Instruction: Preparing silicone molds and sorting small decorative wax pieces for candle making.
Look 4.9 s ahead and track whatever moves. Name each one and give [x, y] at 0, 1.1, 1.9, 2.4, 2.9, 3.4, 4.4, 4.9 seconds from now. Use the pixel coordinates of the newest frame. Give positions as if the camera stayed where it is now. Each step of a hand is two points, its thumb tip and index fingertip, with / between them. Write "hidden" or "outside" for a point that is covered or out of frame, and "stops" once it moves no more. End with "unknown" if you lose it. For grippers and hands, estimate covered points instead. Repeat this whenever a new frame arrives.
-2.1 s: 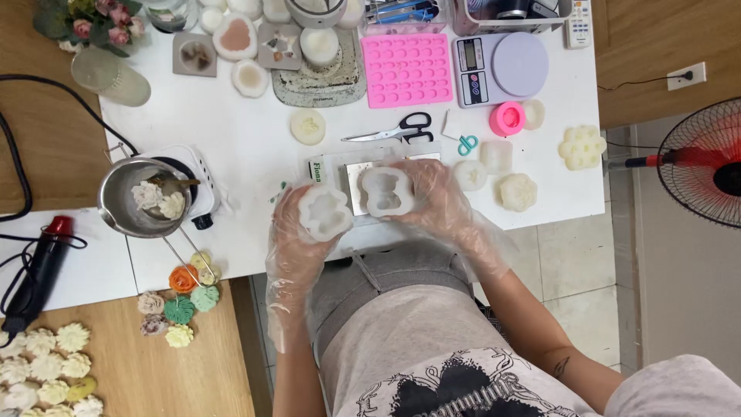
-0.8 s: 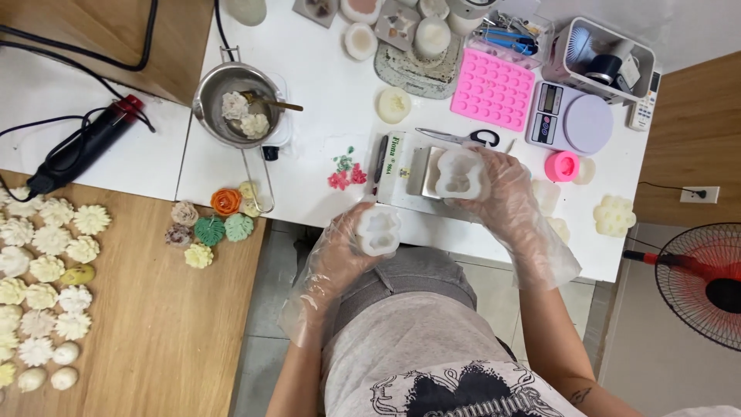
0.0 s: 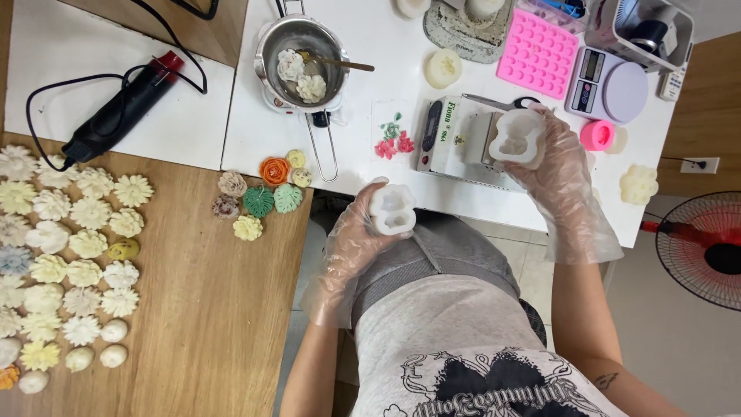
white scalloped silicone mold: [393, 210] [406, 205] [449, 205] [458, 204] [427, 184] [422, 144] [500, 141] [500, 141]
translucent white silicone mold: [516, 137] [518, 138] [529, 145] [588, 132] [502, 148] [507, 137] [592, 159] [605, 169]
left hand: [410, 236]/[383, 181] [428, 231]/[404, 175] [476, 226]/[442, 180] [484, 226]/[453, 178] [456, 205]/[423, 152] [436, 172]/[424, 117] [536, 203]/[536, 124] [543, 211]/[535, 151]
right hand: [496, 168]/[531, 111] [496, 173]/[524, 106] [499, 179]/[520, 117] [541, 177]/[561, 110] [476, 184]/[491, 125] [475, 187]/[511, 107] [542, 205]/[554, 140] [575, 186]/[596, 159]

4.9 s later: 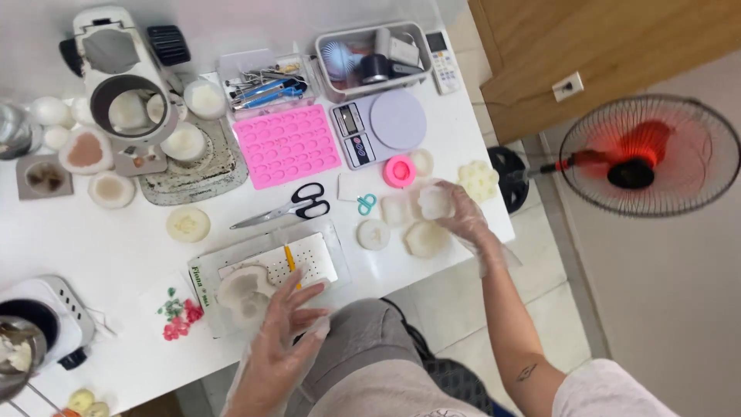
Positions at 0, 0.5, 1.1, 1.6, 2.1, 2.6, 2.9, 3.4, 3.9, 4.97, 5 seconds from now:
small clump of pink wax pieces: [198, 304] [198, 304] [198, 304] [221, 279] [216, 284] [196, 292] [96, 333] [22, 341] outside [47, 304] [46, 304]
left hand: [325, 333]/[299, 268] [287, 340]/[271, 313] [190, 368]/[178, 354] [158, 390]/[156, 367] [160, 387]/[156, 368] [149, 401]/[147, 375] outside/[143, 389] outside/[121, 409] outside/[104, 415] stops
right hand: [431, 219]/[439, 182] [434, 184]/[432, 149] [211, 294]/[203, 275] [231, 284]/[226, 246] [231, 294]/[223, 257] [205, 305]/[201, 282] [95, 360]/[108, 323] [7, 368]/[22, 330] outside [40, 326]/[8, 318] [38, 326]/[6, 318]

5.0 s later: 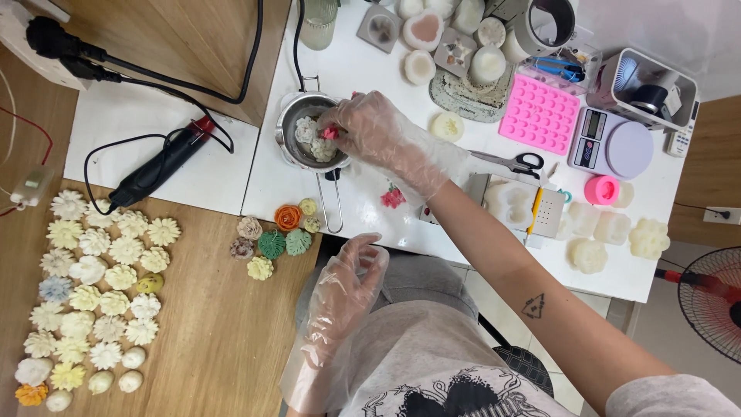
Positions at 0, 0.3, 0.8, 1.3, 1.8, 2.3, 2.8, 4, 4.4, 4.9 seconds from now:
tiny pink wax piece: [354, 94] [354, 94] [356, 95] [343, 113] [324, 138] [313, 157] [313, 157] [313, 157] hidden hidden
left hand: [384, 257]/[375, 236] [384, 252]/[376, 232] [382, 242]/[371, 222] [383, 234]/[372, 218] [395, 245]/[386, 225] [403, 265]/[395, 253] [403, 266]/[396, 254] [400, 266]/[393, 255] [403, 266]/[396, 254] [395, 248]/[389, 238]
right hand: [336, 144]/[326, 124] [379, 75]/[369, 63] [357, 99]/[357, 90] [359, 102]/[363, 98] [338, 133]/[330, 127] [417, 193]/[415, 188] [412, 204]/[411, 187] [390, 160]/[395, 154] [365, 153]/[362, 144] [420, 217]/[423, 200]

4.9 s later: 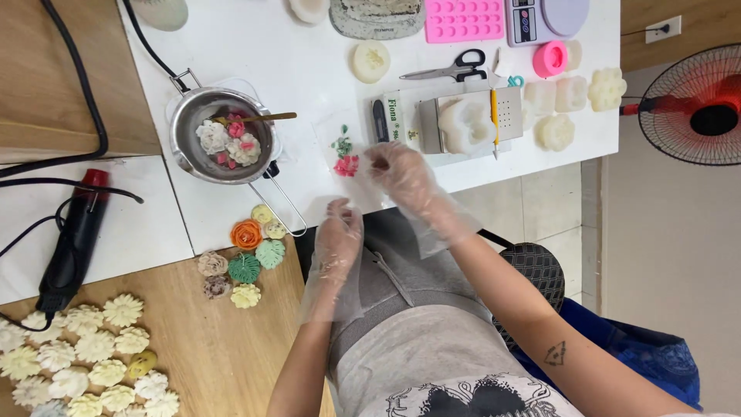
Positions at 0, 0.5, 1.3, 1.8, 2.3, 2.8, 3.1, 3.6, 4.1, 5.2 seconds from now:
handful of pink wax pieces: [346, 166] [349, 162] [349, 162] [349, 164] [351, 167] [352, 174] [359, 175] [253, 135] [235, 143] [235, 143]
left hand: [359, 215]/[350, 205] [338, 175]/[330, 156] [340, 171]/[334, 159] [339, 171]/[333, 155] [347, 169]/[342, 155] [353, 174]/[354, 162] [361, 175]/[360, 165] [264, 125]/[259, 126] [221, 146]/[202, 128] [346, 238]/[343, 239]
right hand: [373, 174]/[369, 154] [360, 166]/[359, 144] [359, 165]/[356, 152] [361, 166]/[356, 151] [357, 169]/[355, 154] [361, 173]/[359, 162] [368, 174]/[367, 164] [262, 134]/[255, 121] [297, 110]/[285, 89] [351, 184]/[356, 168]

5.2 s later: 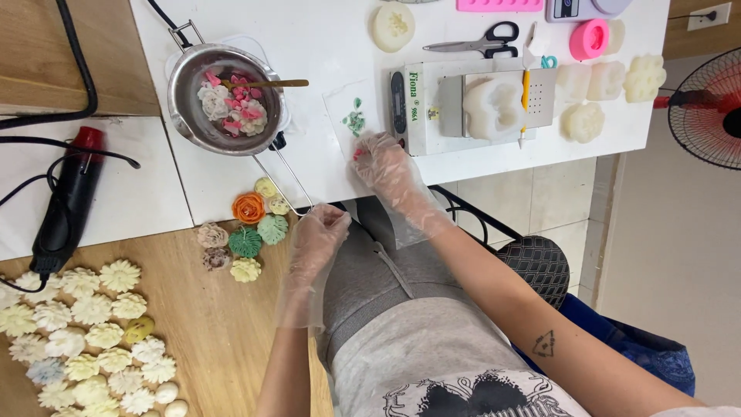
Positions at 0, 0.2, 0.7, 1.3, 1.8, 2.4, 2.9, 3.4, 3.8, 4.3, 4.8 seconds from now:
small pink wax scrap: [358, 154] [358, 151] [357, 152] [375, 165] [244, 101] hidden hidden hidden hidden hidden hidden
left hand: [347, 217]/[343, 218] [346, 198]/[342, 191] [348, 181]/[340, 132] [351, 182]/[341, 130] [350, 202]/[351, 193] [346, 191]/[351, 154] stops
right hand: [356, 160]/[363, 144] [356, 152]/[357, 145] [356, 150]/[355, 139] [367, 173]/[366, 170] [250, 104]/[249, 86] [387, 84]/[388, 76] [350, 124]/[353, 113] [345, 122]/[359, 117] [356, 109]/[354, 105] [362, 114]/[376, 112] [362, 111]/[364, 108]

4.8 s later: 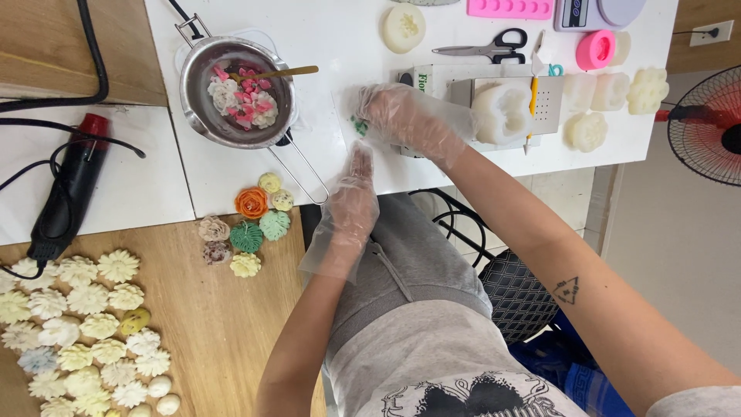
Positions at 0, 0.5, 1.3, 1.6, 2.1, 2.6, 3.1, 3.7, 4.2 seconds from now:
right hand: [375, 109]/[378, 106] [375, 118]/[396, 112] [285, 98]/[271, 85] [380, 109]/[382, 104] [382, 131]/[386, 126] [378, 132]/[389, 119] [382, 129]/[387, 115] [376, 126]/[396, 114] [321, 95]/[321, 88]

